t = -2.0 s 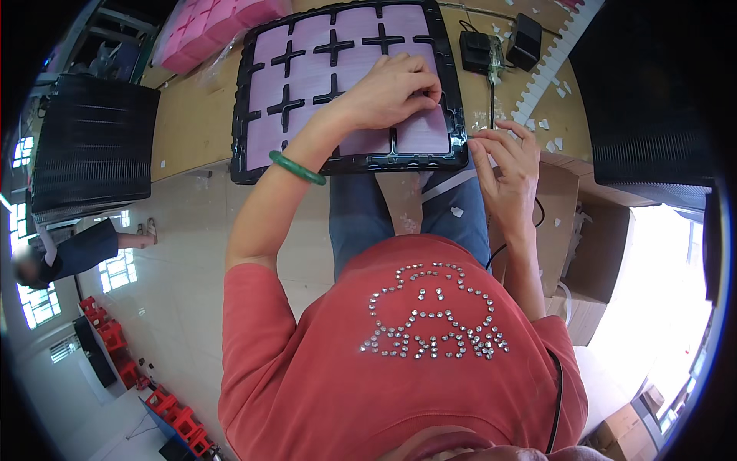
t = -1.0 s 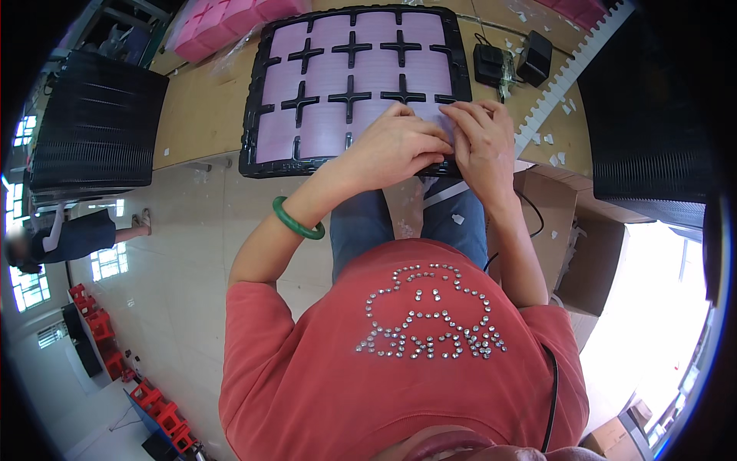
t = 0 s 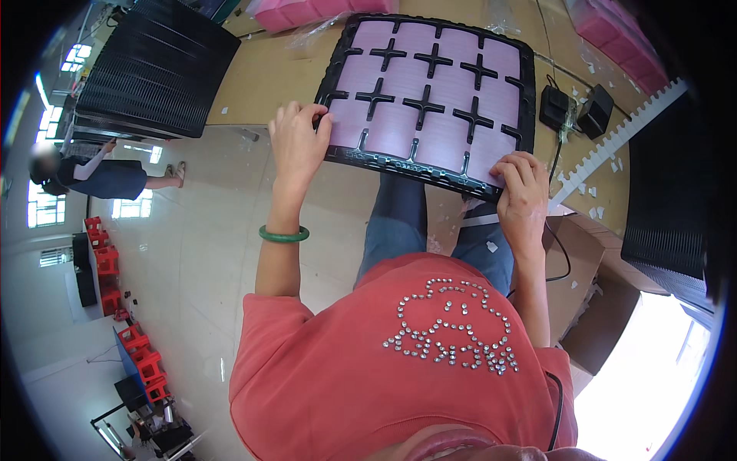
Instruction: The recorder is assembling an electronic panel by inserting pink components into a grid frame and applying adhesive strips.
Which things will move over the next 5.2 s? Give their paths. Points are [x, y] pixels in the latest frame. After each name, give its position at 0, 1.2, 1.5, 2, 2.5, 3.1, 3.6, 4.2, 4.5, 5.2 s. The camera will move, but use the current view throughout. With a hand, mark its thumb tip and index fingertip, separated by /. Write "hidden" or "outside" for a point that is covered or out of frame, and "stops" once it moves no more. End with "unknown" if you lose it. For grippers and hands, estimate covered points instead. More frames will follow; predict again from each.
black grid tray with pink foam insert: [427, 95] [428, 96] [431, 95] [428, 100] [431, 99] [430, 103] [453, 106] hidden hidden hidden
left hand: [327, 117]/[323, 115] [333, 122]/[328, 118] [329, 133]/[340, 118] [330, 145]/[342, 140] [359, 57]/[378, 39] [334, 70]/[329, 61] [315, 105]/[322, 93] unknown
right hand: [510, 184]/[501, 172] [508, 182]/[500, 173] [511, 183]/[502, 165] [514, 187]/[501, 167] [529, 89]/[514, 72] [560, 126]/[561, 105] [548, 189]/[558, 168] unknown

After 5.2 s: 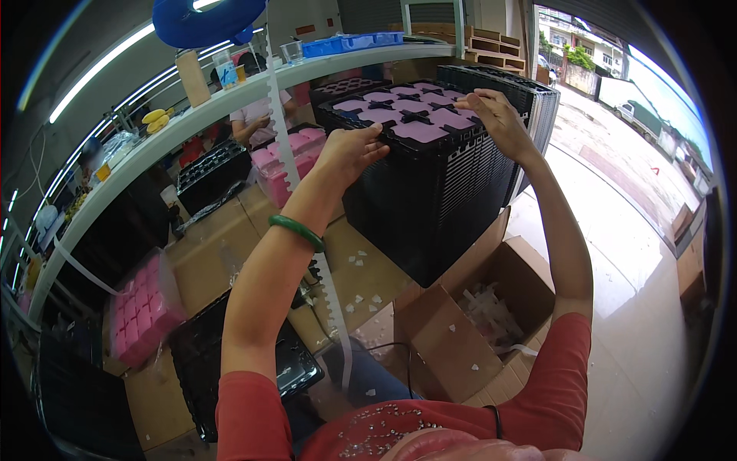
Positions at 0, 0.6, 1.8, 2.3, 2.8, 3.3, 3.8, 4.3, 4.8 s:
black grid tray with pink foam insert: [412, 112] [401, 109] [283, 301] [216, 356] [206, 365] stops
left hand: [380, 125]/[377, 130] [364, 119]/[346, 126] [180, 392]/[191, 363] [174, 424]/[179, 413] [201, 410]/[194, 401] [193, 408]/[190, 402] [181, 407]/[178, 409] [178, 411]/[171, 409] [183, 414]/[176, 403]
right hand: [471, 98]/[462, 104] [445, 104]/[446, 124] [590, 291]/[563, 270] [355, 303]/[344, 315] [306, 354]/[305, 357] [308, 357]/[307, 357] [305, 364]/[303, 363] stops

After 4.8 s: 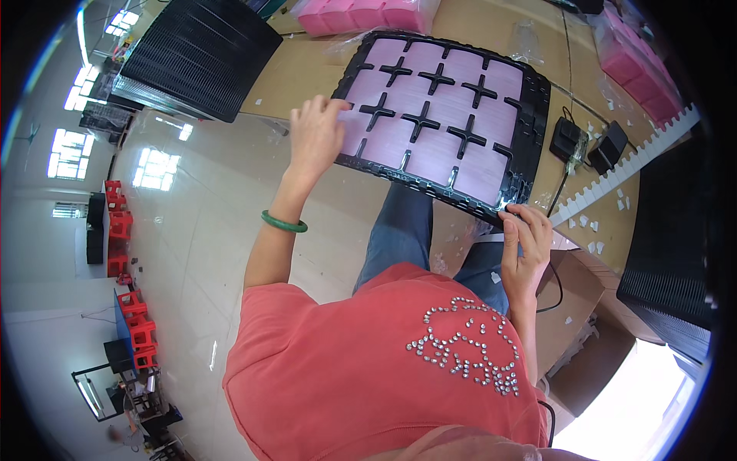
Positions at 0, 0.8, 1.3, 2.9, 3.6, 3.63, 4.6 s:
black grid tray with pink foam insert: [430, 112] [433, 115] [441, 119] [443, 125] [430, 118] [430, 117] [437, 121]
left hand: [343, 124]/[348, 110] [391, 159]/[407, 155] [487, 174]/[499, 169] [492, 212]/[503, 201] [472, 198]/[481, 183] [463, 190]/[472, 175] [323, 142]/[326, 136]
right hand: [508, 224]/[506, 217] [504, 224]/[504, 216] [509, 232]/[511, 223] [511, 236]/[513, 230] [519, 228]/[516, 222] [519, 227]/[516, 221] [508, 230]/[525, 209]

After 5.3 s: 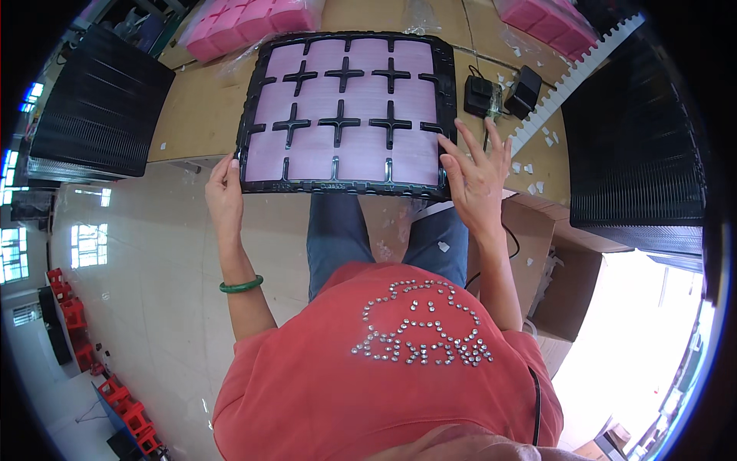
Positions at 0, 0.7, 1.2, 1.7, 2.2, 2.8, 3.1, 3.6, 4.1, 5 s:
black grid tray with pink foam insert: [342, 108] [348, 105] [701, 236] [689, 170] hidden hidden hidden hidden hidden hidden
long white notched adhesive strip: [562, 92] [562, 92] [562, 92] [562, 92] [562, 92] [562, 92] [533, 121] [537, 143] [520, 144] [536, 159]
left hand: [232, 162]/[234, 156] [225, 165]/[227, 151] [518, 137]/[520, 76] [677, 135]/[665, 128] [692, 198]/[669, 137] [524, 283]/[539, 253] [452, 273]/[471, 245] [443, 237]/[448, 247] [428, 240]/[439, 260] [426, 252]/[437, 258]
right hand: [441, 160]/[443, 146] [471, 182]/[479, 158] [638, 409]/[671, 358] unknown

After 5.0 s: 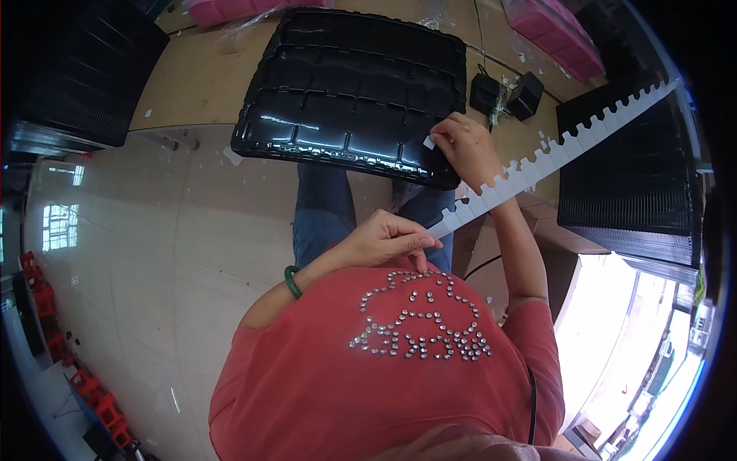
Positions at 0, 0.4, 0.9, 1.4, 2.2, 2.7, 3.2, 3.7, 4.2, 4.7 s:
small white adhesive tab: hidden hidden hidden hidden [466, 100] [442, 55] [441, 56] [441, 54] [472, 68] hidden
left hand: [428, 241]/[436, 248] [428, 241]/[435, 249] [430, 239]/[437, 250] [431, 237]/[426, 263] [425, 238]/[418, 261] [422, 232]/[415, 255] [418, 230]/[411, 253] [419, 233]/[413, 254] [418, 233]/[412, 256] [417, 230]/[418, 250]
right hand: [436, 137]/[438, 135] [438, 139]/[440, 136] [435, 147]/[438, 146] [536, 242]/[538, 237] [478, 100]/[477, 100] [444, 51]/[447, 48] [443, 51]/[446, 48] [445, 49]/[447, 49] [482, 73]/[485, 73] [529, 234]/[530, 226]

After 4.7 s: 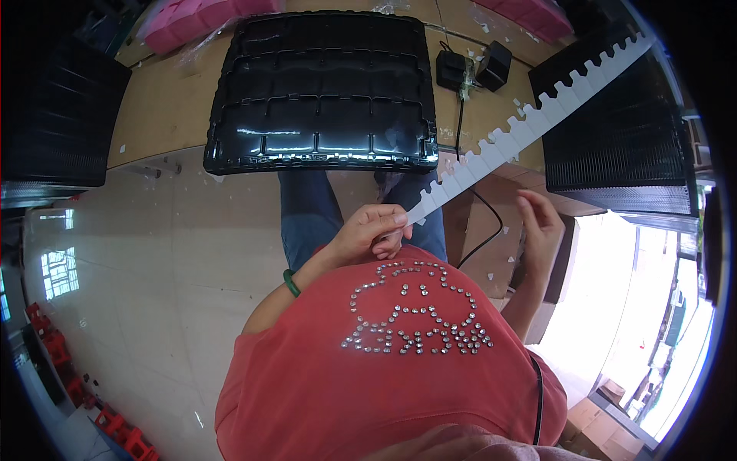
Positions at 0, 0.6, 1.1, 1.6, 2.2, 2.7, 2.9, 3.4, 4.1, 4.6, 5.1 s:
long white notched adhesive strip: [530, 129] [513, 115] [502, 120] [497, 109] [491, 107] [501, 101] [512, 115] [481, 108] [459, 113] [464, 103] [476, 102]
small white adhesive tab: hidden [420, 114] [270, 25] [266, 31] [262, 34] hidden hidden hidden hidden hidden hidden
small white adhesive tab: hidden hidden hidden hidden hidden hidden hidden hidden [237, 112] [234, 113] [373, 90]
left hand: [402, 216]/[406, 236] [378, 209]/[390, 222] [364, 204]/[376, 216] [359, 200]/[370, 215] [357, 200]/[370, 213] [354, 208]/[365, 225] [364, 208]/[371, 229] [354, 214]/[361, 235] [331, 213]/[341, 231] [334, 210]/[345, 227] [341, 210]/[352, 230]
right hand: [518, 203]/[518, 195] [429, 111]/[426, 110] [269, 21]/[277, 16] [267, 26]/[269, 23] [266, 30]/[267, 29] [503, 111]/[504, 121] [530, 205]/[529, 202] [409, 157]/[407, 159] [239, 103]/[240, 99] [237, 109]/[239, 106] [382, 85]/[386, 90]

